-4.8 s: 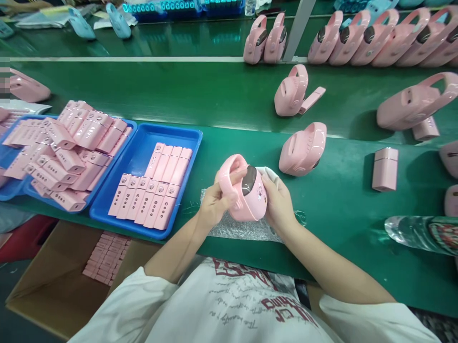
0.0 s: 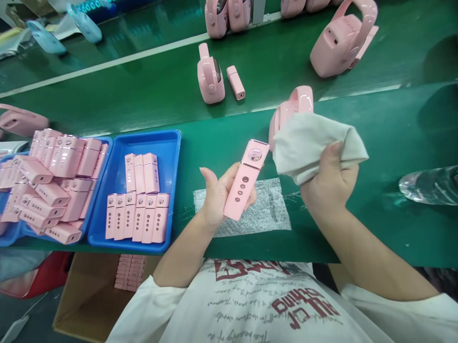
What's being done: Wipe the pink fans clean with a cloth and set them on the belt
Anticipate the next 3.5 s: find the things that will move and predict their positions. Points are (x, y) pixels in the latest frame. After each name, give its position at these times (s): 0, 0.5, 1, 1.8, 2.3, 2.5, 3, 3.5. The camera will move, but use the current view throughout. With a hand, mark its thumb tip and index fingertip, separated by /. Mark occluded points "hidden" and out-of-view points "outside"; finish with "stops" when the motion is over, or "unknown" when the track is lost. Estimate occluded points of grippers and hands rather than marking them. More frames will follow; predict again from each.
pink fan with handle: (289, 112) (289, 112) (289, 112) (289, 112) (257, 129) (231, 154) (222, 152) (231, 148)
white cloth: (315, 146) (282, 161) (281, 164) (327, 123) (301, 118) (256, 135) (227, 150) (252, 167)
pink stick with buttons: (246, 179) (241, 174) (244, 176) (260, 181) (251, 190) stops
left hand: (200, 164)/(267, 173) (230, 172)/(262, 163) (233, 152)/(267, 167) (262, 191)/(253, 176) (255, 175)/(232, 145) (258, 184)/(208, 134) (242, 160)/(206, 135) (257, 174)/(206, 131)
right hand: (336, 143)/(305, 134) (282, 174)/(267, 157) (281, 172)/(265, 157) (341, 104)/(324, 125) (274, 114)/(291, 114) (228, 140)/(245, 137) (233, 178)/(218, 165) (256, 185)/(243, 177)

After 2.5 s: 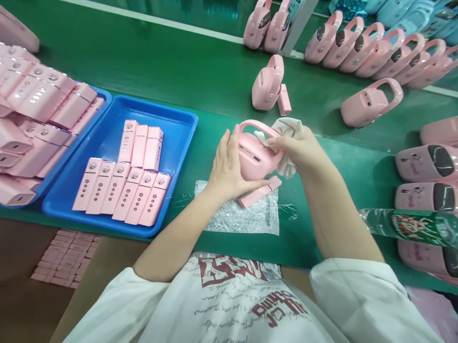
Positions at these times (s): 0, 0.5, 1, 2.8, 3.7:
pink fan with handle: (256, 152) (246, 148) (252, 147) (274, 162) (274, 170)
white cloth: (288, 143) (257, 147) (268, 170) (310, 151) (307, 176)
left hand: (270, 186)/(238, 127) (260, 161)/(229, 128) (266, 178)/(233, 124) (268, 195)/(263, 151) unknown
right hand: (260, 139)/(275, 141) (252, 175)/(243, 159) (267, 187)/(258, 177) (281, 186)/(288, 160) (299, 180)/(285, 161)

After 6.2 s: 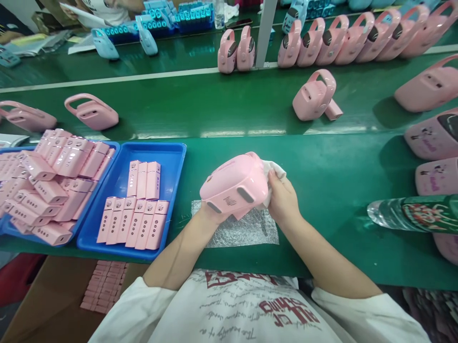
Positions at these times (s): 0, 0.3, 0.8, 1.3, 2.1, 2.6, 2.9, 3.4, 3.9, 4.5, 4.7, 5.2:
pink fan with handle: (235, 185) (251, 196) (247, 112) (250, 91) stops
white cloth: (273, 175) (273, 167) (248, 87) (239, 72) (237, 100) (236, 122) (312, 78) (282, 29) (329, 66) (328, 48) (253, 111) (302, 140)
pink stick with buttons: hidden hidden (256, 199) (227, 163) hidden hidden hidden hidden hidden hidden hidden (251, 112)
pink stick with buttons: (152, 180) (152, 180) (152, 180) (152, 180) (148, 179) (188, 125) (253, 91) (236, 82) hidden hidden hidden (289, 166)
left hand: (226, 172)/(241, 171) (231, 175)/(238, 175) (250, 210)/(240, 183) (222, 180)/(220, 175) (164, 191)/(157, 182) (195, 147)/(183, 130) (248, 62)/(258, 81) (184, 45)/(265, 77) (284, 79)/(270, 105) (257, 68)/(277, 102) (257, 92)/(262, 104) (218, 141)/(208, 134)
right hand: (269, 167)/(255, 162) (257, 165)/(249, 165) (235, 95)/(238, 88) (227, 73)/(230, 78) unknown

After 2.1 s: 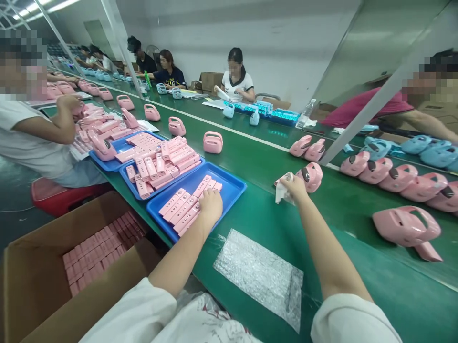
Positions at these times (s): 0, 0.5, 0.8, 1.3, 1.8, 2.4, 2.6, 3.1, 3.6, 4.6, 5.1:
white cloth: (313, 179) (309, 193) (386, 199) (375, 173) (402, 200) (403, 194) (337, 196) (360, 237) (387, 255) (300, 202) (361, 200)
pink stick with buttons: (215, 190) (283, 180) (338, 191) (330, 189) (356, 189) (349, 191) (343, 182) (346, 248) (365, 251) stops
pink stick with buttons: (208, 186) (208, 186) (208, 186) (208, 186) (208, 186) (208, 186) (208, 186) (208, 186) (229, 184) (304, 179) (308, 199)
left hand: (222, 204)/(220, 195) (282, 193)/(276, 179) (352, 177)/(345, 182) (313, 152)/(350, 182) (374, 196)/(352, 199) (349, 177)/(356, 199) (339, 186)/(340, 194) (283, 195)/(275, 186) (241, 170)/(238, 169) (305, 156)/(322, 172) (341, 185)/(335, 177)

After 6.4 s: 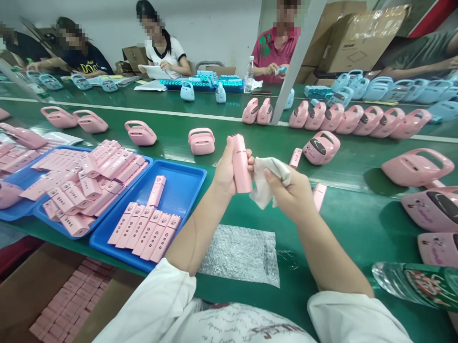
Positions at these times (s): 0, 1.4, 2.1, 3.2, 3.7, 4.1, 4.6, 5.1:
pink fan with handle: (202, 142) (202, 142) (221, 149) (249, 188) (244, 186) (253, 189) (278, 189) (291, 186)
white cloth: (268, 178) (286, 145) (236, 140) (265, 175) (267, 183) (292, 182) (316, 189) (325, 187)
pink stick with buttons: (240, 164) (297, 187) stops
right hand: (265, 170)/(256, 170) (272, 131)/(277, 132) (226, 131)/(230, 137) (258, 188)/(250, 179) (267, 179)/(258, 175) (270, 209)/(271, 173) (309, 206)/(272, 177) (315, 202)/(277, 175)

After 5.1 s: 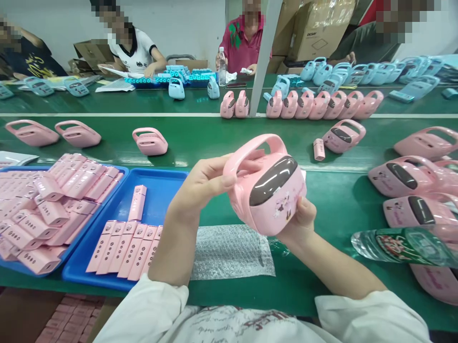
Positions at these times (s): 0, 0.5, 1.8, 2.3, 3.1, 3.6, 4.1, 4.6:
pink fan with handle: (267, 188) (258, 184) (259, 166) (238, 189) (238, 190) (243, 202) (254, 188) (254, 176)
white cloth: (303, 178) (294, 170) (260, 197) (289, 194) (288, 191) (289, 209) (306, 190) (243, 208)
left hand: (248, 181)/(260, 170) (254, 164)/(265, 159) (234, 155)/(250, 148) (218, 149)/(226, 162) (219, 151)/(222, 164) unknown
right hand: (295, 195)/(258, 170) (279, 204)/(282, 180) (249, 213)/(235, 216) (281, 226)/(241, 200) (274, 215)/(280, 178) (282, 240)/(298, 208) (281, 222)/(291, 174) (258, 165)/(238, 163)

